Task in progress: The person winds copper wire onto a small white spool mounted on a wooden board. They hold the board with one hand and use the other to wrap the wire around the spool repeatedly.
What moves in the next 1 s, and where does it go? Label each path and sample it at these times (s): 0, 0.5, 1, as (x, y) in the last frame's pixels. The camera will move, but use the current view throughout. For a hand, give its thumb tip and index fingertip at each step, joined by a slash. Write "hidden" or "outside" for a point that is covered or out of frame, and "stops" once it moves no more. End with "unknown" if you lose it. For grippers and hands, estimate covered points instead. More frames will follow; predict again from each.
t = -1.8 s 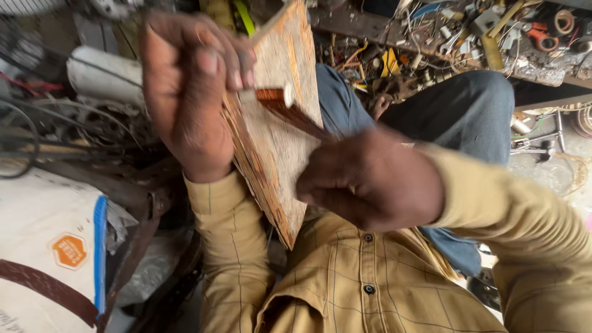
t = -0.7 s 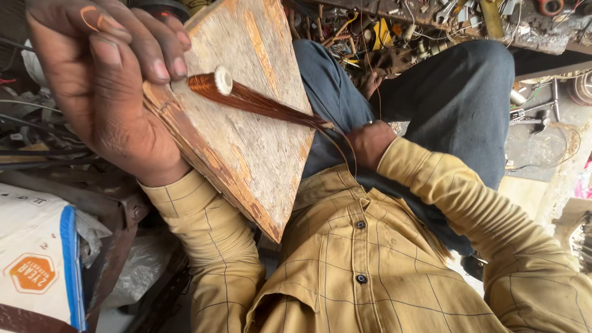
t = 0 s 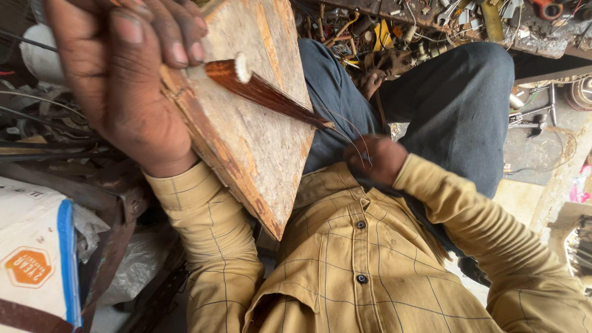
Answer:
wooden board with white spool: (250, 111) (233, 110) (233, 102)
copper wire: (270, 97) (251, 106) (229, 111)
left hand: (127, 28)/(134, 20) (137, 68)/(130, 36) (147, 107)/(130, 57)
right hand: (354, 161)/(347, 156) (343, 160)/(348, 131) (353, 132)/(353, 141)

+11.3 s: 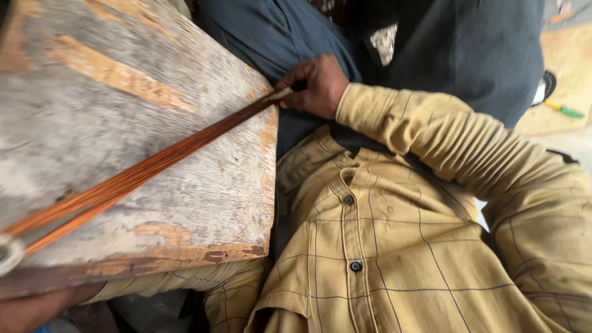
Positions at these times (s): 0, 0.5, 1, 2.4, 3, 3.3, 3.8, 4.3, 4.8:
wooden board with white spool: hidden (118, 161) (108, 167) (126, 189) (125, 183) (123, 183) (115, 187) (103, 198) (95, 233)
copper wire: (153, 166) (166, 150) (180, 137) (160, 99) (161, 118) (163, 121) (160, 128) (177, 109) (197, 110)
right hand: (283, 104)/(278, 88) (273, 58)/(248, 28) (318, 83)/(305, 72) (332, 62)/(295, 40) (278, 60)/(247, 30) (248, 53)/(240, 20) (243, 9)/(244, 25) (301, 125)/(301, 122) (169, 6)/(182, 3)

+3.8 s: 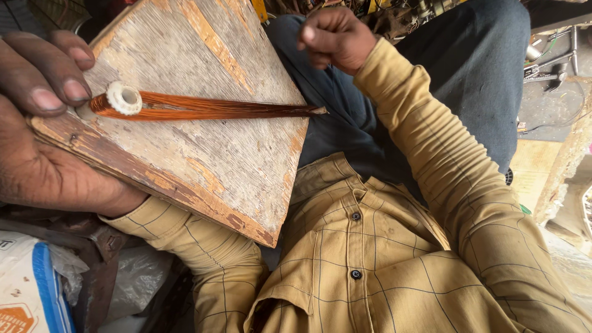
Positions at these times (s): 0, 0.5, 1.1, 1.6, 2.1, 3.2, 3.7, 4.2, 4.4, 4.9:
wooden board with white spool: (187, 120) (182, 121) (190, 128) (179, 131) (179, 130) (200, 137) (179, 130) (175, 134) (180, 133) (188, 138)
copper wire: (205, 109) (220, 102) (247, 100) (231, 98) (241, 95) hidden (226, 98) (253, 91) (252, 93) (254, 100)
left hand: (53, 146)/(50, 96) outside/(19, 61) (1, 71)/(23, 63) outside/(2, 53) outside (24, 66)/(45, 59) outside/(3, 39) outside/(14, 67) outside/(15, 54) (4, 82)/(21, 66)
right hand: (308, 34)/(303, 47) (324, 143)/(324, 141) (260, 12)/(269, 14) (294, 186)/(290, 188) (329, 92)/(332, 94) unknown

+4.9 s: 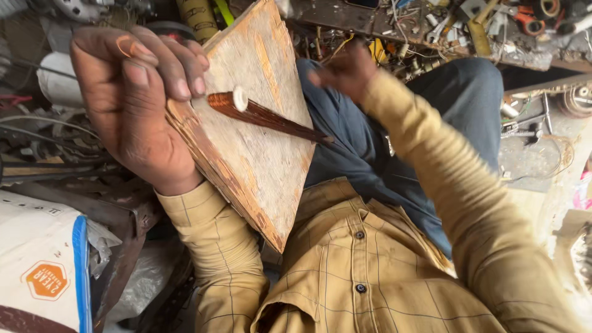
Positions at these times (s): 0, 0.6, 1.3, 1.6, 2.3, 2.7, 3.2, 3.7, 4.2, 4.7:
wooden board with white spool: (252, 128) (264, 158) (266, 155) (243, 125) (266, 127) (235, 123) (245, 127) (260, 130) stops
copper wire: (270, 120) hidden hidden (269, 112) (262, 111) (258, 111) (270, 109) (276, 117) (276, 114) (279, 112)
left hand: (142, 63)/(148, 54) (164, 55)/(170, 52) (159, 58)/(163, 46) (131, 55)/(144, 51) (160, 59)/(170, 60) (110, 55)/(119, 45) (129, 56)/(131, 36) (149, 55)/(154, 43) (148, 55)/(155, 52) (145, 52)/(155, 52)
right hand: (310, 82)/(319, 80) (283, 116)/(273, 121) (290, 119)/(280, 118) (331, 116)/(339, 113) unknown

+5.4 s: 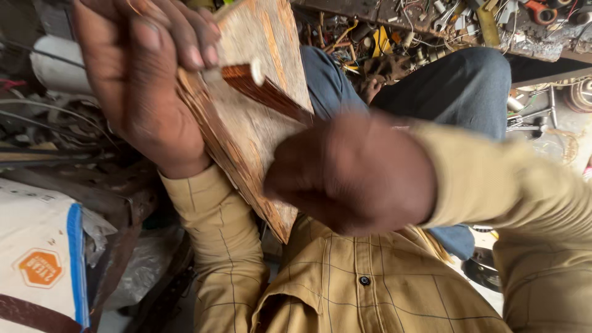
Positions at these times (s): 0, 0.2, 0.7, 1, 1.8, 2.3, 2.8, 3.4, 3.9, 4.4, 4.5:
wooden board with white spool: (254, 113) (267, 120) (244, 113) (270, 116) (271, 127) (248, 116) (260, 119) (273, 122) (251, 121) (249, 125) (241, 118)
copper wire: (276, 97) (281, 105) (266, 100) (283, 104) (286, 110) (269, 104) (267, 116) (280, 113) (268, 107) (262, 113) (253, 105)
left hand: (146, 23)/(157, 26) (158, 38)/(164, 37) (121, 32)/(127, 21) (159, 42)/(163, 41) (163, 47)/(166, 44) (120, 36)/(130, 33) (135, 57)/(142, 52) (160, 58)/(163, 48) (125, 42)/(137, 39) (122, 62)/(128, 59) (118, 63)/(125, 57)
right hand: (299, 171)/(290, 172) (280, 17)/(291, 14) (319, 188)/(315, 191) (278, 15)/(278, 3) (281, 61)/(267, 48) (328, 177)/(324, 176) (316, 79)/(320, 68) (284, 12)/(290, 5) (320, 201)/(314, 203) (330, 122)/(331, 120) (334, 143)/(332, 140)

